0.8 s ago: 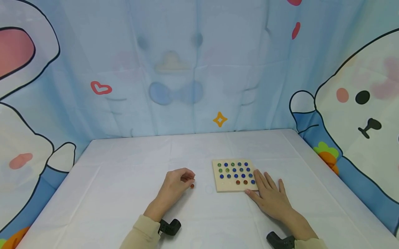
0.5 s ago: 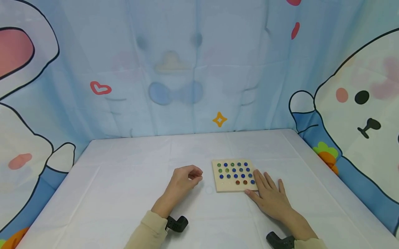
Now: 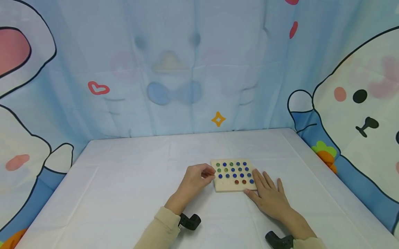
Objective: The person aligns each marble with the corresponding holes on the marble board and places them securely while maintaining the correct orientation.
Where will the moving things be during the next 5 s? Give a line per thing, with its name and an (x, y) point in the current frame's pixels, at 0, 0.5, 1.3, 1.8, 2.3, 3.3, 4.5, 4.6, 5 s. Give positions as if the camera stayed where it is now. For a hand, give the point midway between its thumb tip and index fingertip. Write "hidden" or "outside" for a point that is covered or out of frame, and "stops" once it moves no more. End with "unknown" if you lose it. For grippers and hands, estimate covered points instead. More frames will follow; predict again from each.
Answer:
red-brown glass marble: (213, 175) (224, 176) (229, 181) stops
left hand: (225, 174) (236, 175) (241, 178) (241, 178) (236, 175) (212, 172) (204, 181) stops

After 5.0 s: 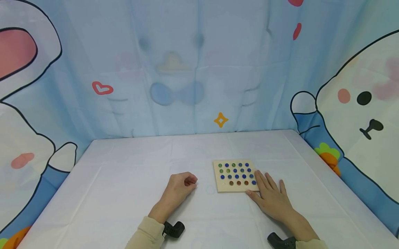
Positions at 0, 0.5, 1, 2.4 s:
red-brown glass marble: hidden (202, 178) (214, 177) (223, 183)
left hand: (208, 181) (214, 176) (226, 175) (236, 180)

